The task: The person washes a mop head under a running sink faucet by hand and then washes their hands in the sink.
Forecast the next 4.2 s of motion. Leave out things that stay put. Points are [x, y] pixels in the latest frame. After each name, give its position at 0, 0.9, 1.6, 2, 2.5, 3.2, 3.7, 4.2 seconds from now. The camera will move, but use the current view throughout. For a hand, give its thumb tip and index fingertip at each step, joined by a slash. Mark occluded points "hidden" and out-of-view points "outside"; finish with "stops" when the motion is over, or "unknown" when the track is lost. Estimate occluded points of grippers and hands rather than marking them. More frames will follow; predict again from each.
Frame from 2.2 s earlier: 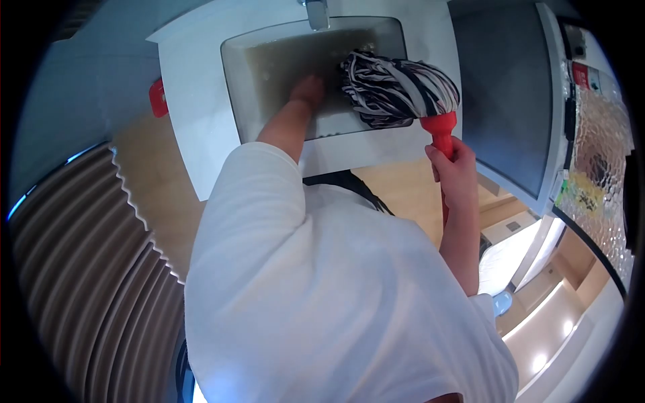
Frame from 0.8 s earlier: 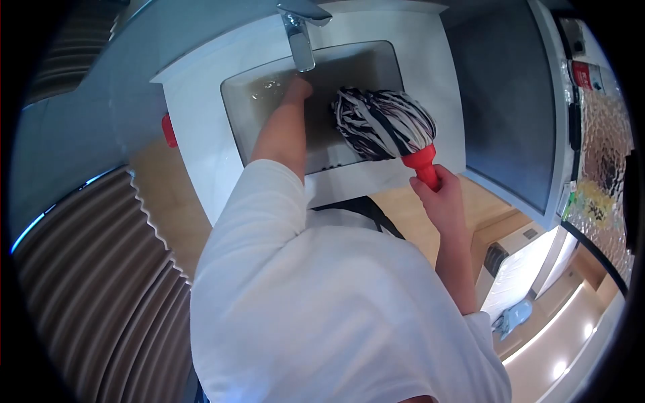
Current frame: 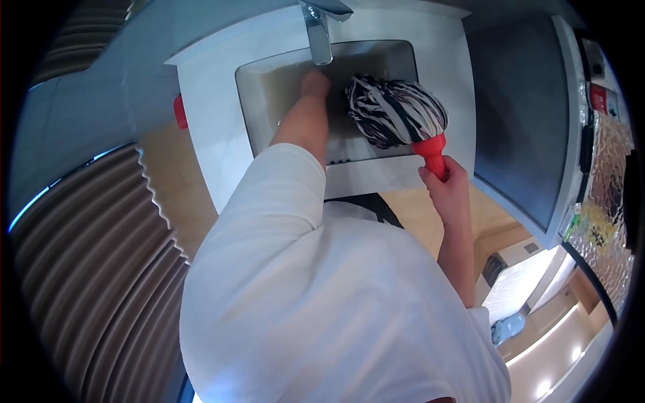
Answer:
red-handled mop with black and white strands: [426, 141] [426, 154] [422, 159] [422, 155] [426, 153] [437, 163] [448, 169] [450, 174]
left hand: [324, 82]/[321, 81] [326, 83]/[320, 80] [325, 91]/[323, 87] [319, 113]/[321, 103] [319, 114]/[318, 111] [315, 112]/[316, 105] [312, 79]/[312, 80] [314, 85]/[312, 84]
right hand: [422, 169]/[431, 173] [420, 184]/[428, 186] [412, 186]/[419, 190] [415, 182]/[422, 186] [420, 182]/[426, 184] [424, 190]/[429, 188] [431, 196]/[437, 190] [433, 198]/[439, 186]

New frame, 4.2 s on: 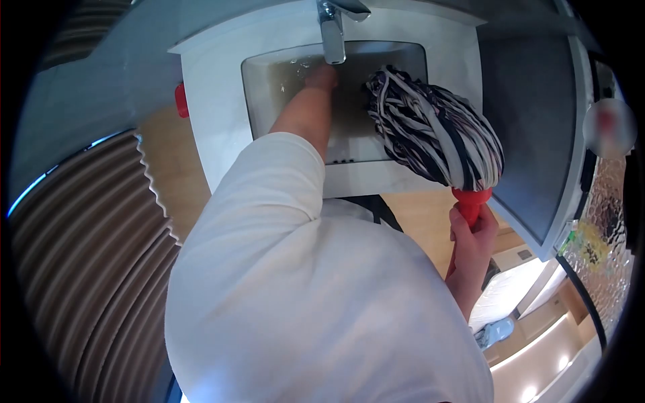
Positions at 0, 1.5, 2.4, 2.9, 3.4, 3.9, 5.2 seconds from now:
red-handled mop with black and white strands: [470, 189] [465, 190] [479, 166] [432, 191] [369, 187] [394, 186] [459, 178]
left hand: [329, 82]/[327, 81] [350, 86]/[344, 83] [360, 114]/[392, 93] [349, 81]/[373, 82] [395, 103]/[382, 76] [435, 111]/[419, 97] [356, 107]/[379, 93]
right hand: [452, 211]/[458, 199] [452, 212]/[451, 213] [483, 208]/[453, 226] [430, 227]/[422, 237] [368, 219]/[384, 215] [393, 242]/[394, 237] [470, 255]/[459, 245]

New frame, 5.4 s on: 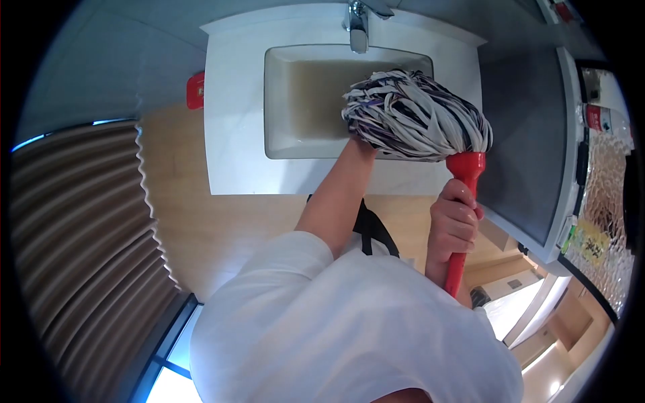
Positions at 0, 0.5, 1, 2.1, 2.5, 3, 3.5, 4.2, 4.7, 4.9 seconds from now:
red-handled mop with black and white strands: [463, 158] [454, 157] [488, 173] [472, 165] [448, 148] [408, 154] [372, 155] [384, 155] [465, 127] [504, 114]
left hand: [364, 90]/[385, 84] [372, 85]/[390, 80] [383, 95]/[398, 89] [373, 88]/[377, 87] [381, 82]/[378, 81] [397, 91]/[386, 88] [412, 101]/[411, 100] [412, 84]/[410, 72] [381, 43]/[393, 50] [375, 58]/[399, 65]
right hand: [485, 214]/[474, 206] [482, 212]/[468, 204] [505, 235]/[495, 224] [496, 211]/[482, 209] [470, 193]/[460, 189] [403, 196]/[401, 188] [388, 193]/[388, 186] [400, 207]/[399, 193] [459, 218]/[465, 201] [489, 212]/[493, 192]

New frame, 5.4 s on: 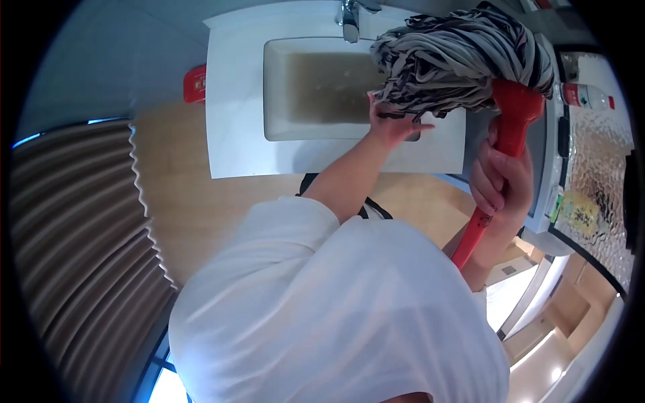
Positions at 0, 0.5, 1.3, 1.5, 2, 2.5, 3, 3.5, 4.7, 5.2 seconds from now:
red-handled mop with black and white strands: [514, 97] [453, 112] [455, 96] [459, 95] [413, 107] [448, 112] [520, 198] [490, 220] [487, 186] [484, 123]
left hand: [372, 89]/[411, 82] [378, 56]/[410, 60] [363, 64]/[389, 65] [364, 64]/[390, 66] [370, 64]/[391, 67] [364, 64]/[381, 68] [329, 83]/[331, 85] [335, 94]/[332, 92] [339, 108]/[335, 91] [333, 104]/[334, 95]
right hand: [496, 153]/[492, 133] [442, 162]/[443, 151] [444, 137]/[440, 135] [452, 131]/[447, 130] [406, 143]/[412, 145] [441, 151]/[439, 149] [505, 236]/[502, 230] [460, 264]/[463, 267] [411, 187]/[413, 185] [403, 189]/[403, 190]

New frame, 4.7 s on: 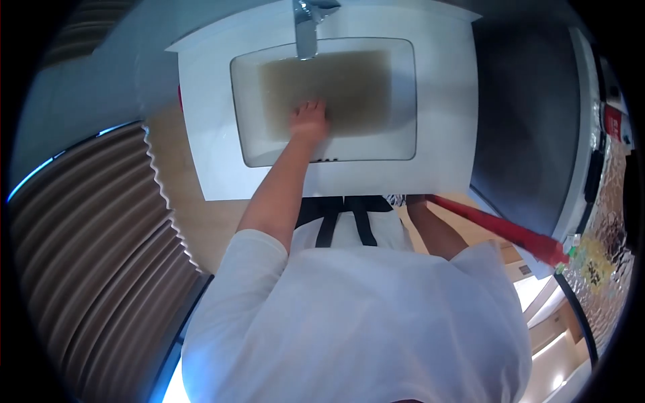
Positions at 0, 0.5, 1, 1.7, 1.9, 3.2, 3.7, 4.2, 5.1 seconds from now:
red-handled mop with black and white strands: [489, 224] [472, 197] stops
left hand: [324, 120]/[320, 99] [319, 113]/[321, 101] [315, 100]/[316, 93] [316, 91]/[315, 81] [318, 92]/[315, 80] [314, 110]/[315, 100] [303, 106]/[305, 97] [291, 103]/[289, 80] [314, 103]/[318, 96]
right hand: [417, 194]/[419, 191] [394, 212]/[396, 211] [333, 90]/[330, 84] [333, 89]/[327, 78] [333, 90]/[327, 80] [340, 88]/[338, 79] [340, 112]/[344, 102] [317, 112]/[320, 107] [341, 96]/[338, 91]

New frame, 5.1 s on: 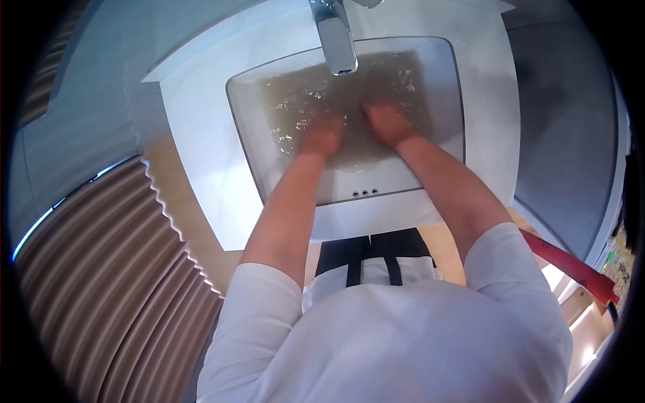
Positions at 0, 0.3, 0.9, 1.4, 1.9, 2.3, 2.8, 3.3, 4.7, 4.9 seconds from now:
left hand: [336, 124]/[337, 114] [339, 111]/[339, 99] [330, 118]/[332, 109] [334, 128]/[335, 120] [336, 108]/[335, 100] [336, 102]/[335, 94] [337, 102]/[336, 96] [336, 98]/[330, 93] [347, 96]/[336, 90] [345, 94]/[333, 91]
right hand: [368, 113]/[362, 106] [366, 94]/[359, 82] [363, 86]/[363, 84] [361, 85]/[359, 82] [351, 76]/[360, 72] [356, 71]/[360, 73] [355, 72]/[358, 74] [361, 81]/[363, 77] [354, 90]/[356, 85] [352, 91]/[353, 87]

